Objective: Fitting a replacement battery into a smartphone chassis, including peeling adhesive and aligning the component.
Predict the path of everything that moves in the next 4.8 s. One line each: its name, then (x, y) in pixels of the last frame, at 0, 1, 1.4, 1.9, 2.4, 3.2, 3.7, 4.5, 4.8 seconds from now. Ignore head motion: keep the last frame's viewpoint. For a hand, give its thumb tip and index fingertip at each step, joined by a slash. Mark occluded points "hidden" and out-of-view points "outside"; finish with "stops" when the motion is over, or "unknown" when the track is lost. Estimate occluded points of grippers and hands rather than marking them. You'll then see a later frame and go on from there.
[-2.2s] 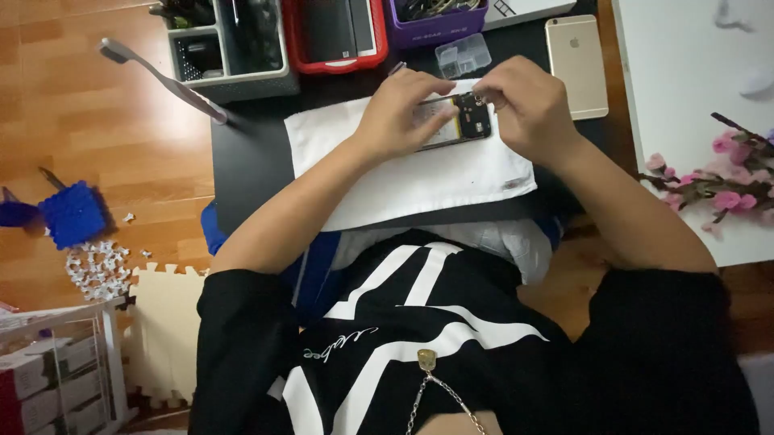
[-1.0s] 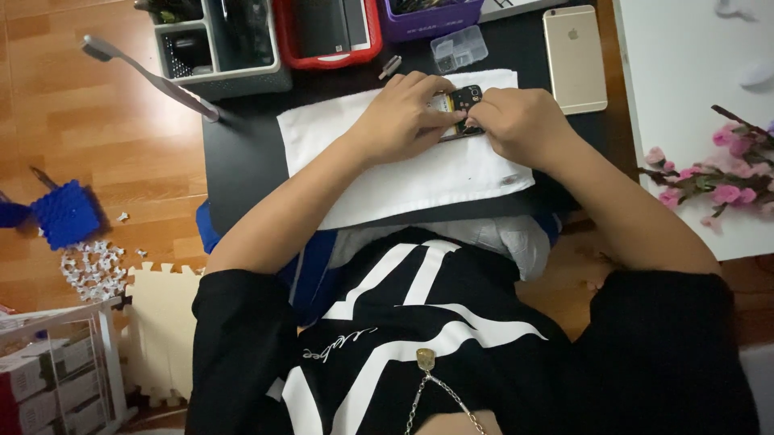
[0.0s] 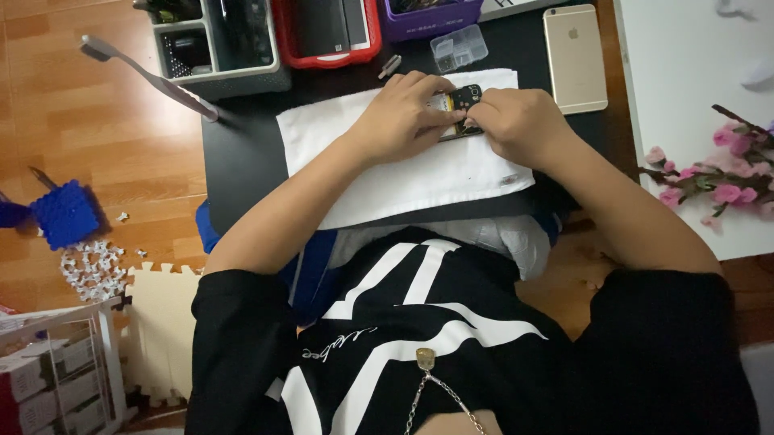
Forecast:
left hand: (450, 124)/(466, 114) (447, 125)/(466, 116) (450, 124)/(463, 119) (450, 128)/(461, 124) (440, 130)/(455, 102) stops
right hand: (480, 111)/(486, 120) (477, 112)/(485, 120) (470, 117)/(478, 121) (461, 129)/(466, 120) (464, 121)/(475, 127) (458, 125)/(469, 120) (477, 126)/(474, 121) (476, 122)/(476, 125) (473, 128)/(479, 129)

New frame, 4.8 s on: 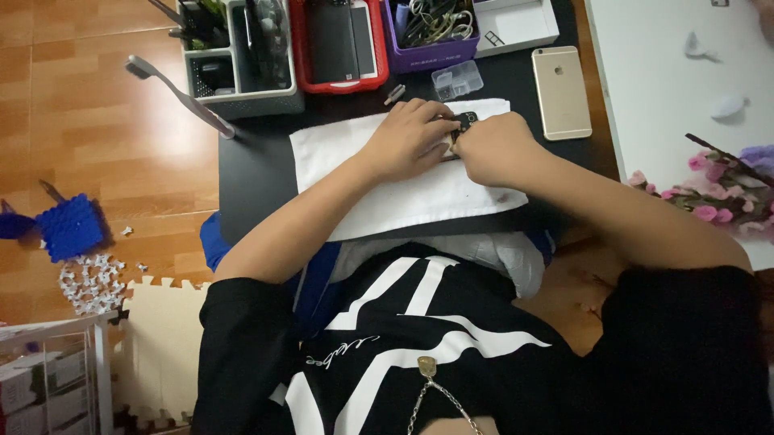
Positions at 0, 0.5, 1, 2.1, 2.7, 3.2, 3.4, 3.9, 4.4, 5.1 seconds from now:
small thin metal screwdriver: hidden hidden hidden hidden (465, 80) (459, 80) (454, 84) (452, 83) (466, 76) (463, 98)
right hand: (469, 150)/(475, 151) (473, 146)/(474, 148) (471, 144)/(468, 147) (468, 145)/(469, 147) (466, 83)/(466, 78) (457, 76)/(457, 85) (451, 81)/(452, 87) (450, 81)/(452, 87) (454, 74)/(459, 84) (458, 83)/(459, 104)

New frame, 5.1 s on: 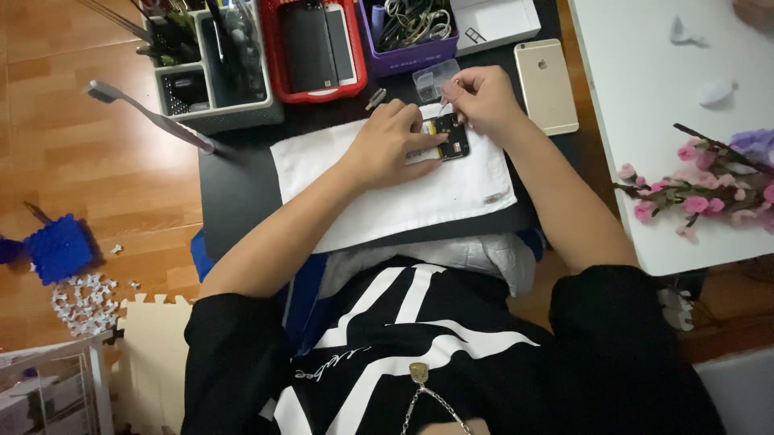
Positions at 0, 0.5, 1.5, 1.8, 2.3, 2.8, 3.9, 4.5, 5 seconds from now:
small thin metal screwdriver: (447, 98) (444, 104) (442, 105) (443, 106) (442, 106) (443, 106) (448, 105) (440, 114) (437, 110)
right hand: (441, 83)/(444, 104) (433, 96)/(441, 113) (433, 96)/(441, 112) (433, 96)/(442, 111) (434, 96)/(441, 109) (433, 101)/(441, 110) (433, 104)/(447, 120) (441, 114)/(445, 119) (436, 106)/(456, 122)

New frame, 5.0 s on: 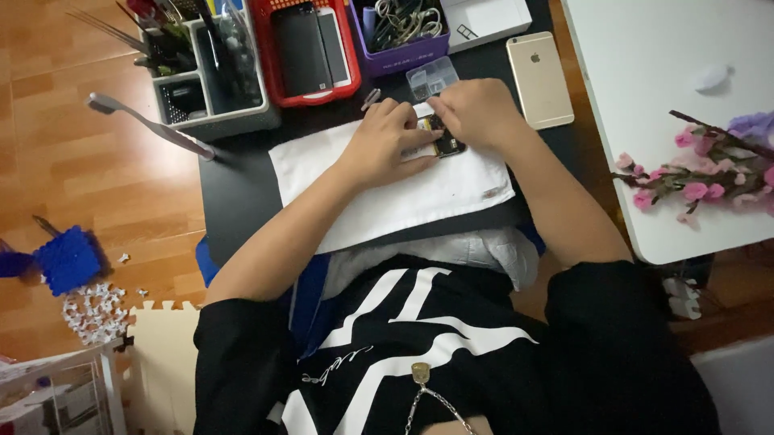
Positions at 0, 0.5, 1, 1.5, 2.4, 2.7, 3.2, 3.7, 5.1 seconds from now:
left hand: (433, 159)/(439, 133) (436, 159)/(439, 132) (434, 159)/(439, 133) (434, 159)/(439, 134) (434, 159)/(439, 134) (434, 160)/(439, 133) (429, 132)/(418, 126) (425, 120)/(421, 117) (429, 126)/(430, 118)
right hand: (431, 103)/(453, 118) (437, 99)/(437, 100) (434, 94)/(433, 107) (430, 100)/(431, 111) (424, 106)/(443, 114) (424, 100)/(449, 115) (421, 100)/(450, 116) (421, 104)/(447, 117) (430, 104)/(437, 112)

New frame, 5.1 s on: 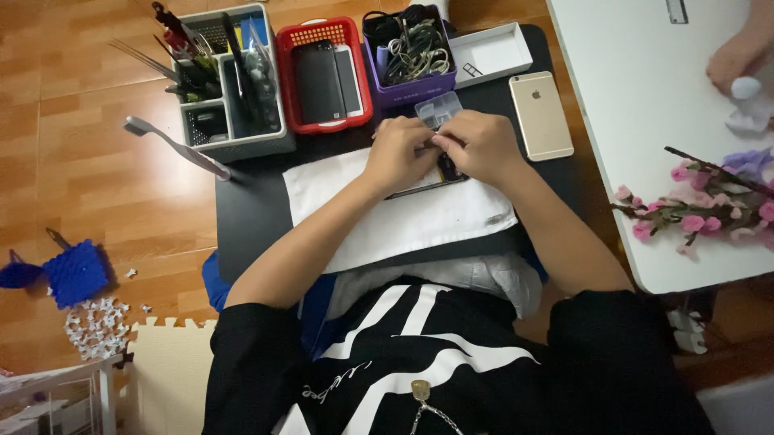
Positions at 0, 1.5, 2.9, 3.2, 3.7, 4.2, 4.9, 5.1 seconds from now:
small thin metal screwdriver: (440, 135) (451, 140) (444, 135) (435, 135) (438, 135) (435, 134) (431, 139) (426, 143)

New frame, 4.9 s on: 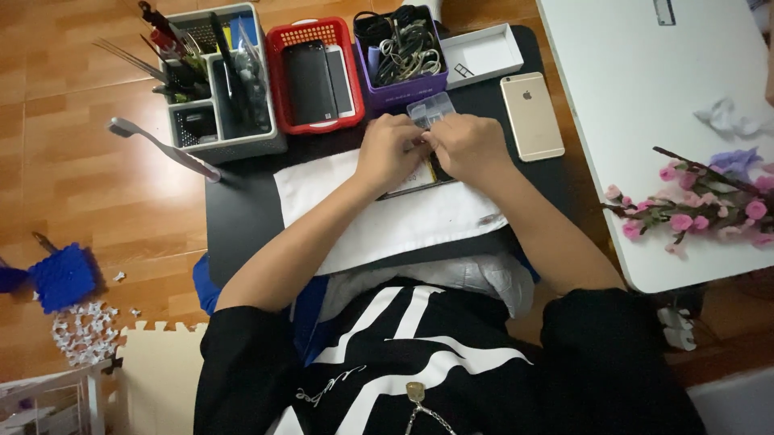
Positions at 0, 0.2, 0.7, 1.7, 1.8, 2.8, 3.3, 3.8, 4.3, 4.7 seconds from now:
left hand: (425, 151)/(425, 143) (427, 152)/(425, 140) (435, 168)/(421, 155) (435, 171)/(428, 162) (439, 168)/(419, 167) (439, 167)/(421, 166) (436, 169)/(429, 161) (438, 169)/(430, 161) (434, 159)/(428, 159) (433, 163)/(427, 160)
right hand: (438, 131)/(445, 146) (430, 129)/(448, 145) (422, 123)/(450, 142) (423, 126)/(435, 138) (427, 129)/(431, 137) (434, 135)/(416, 116) (428, 135)/(415, 125) (424, 134)/(424, 134) (430, 128)/(429, 129) (426, 131)/(442, 142)

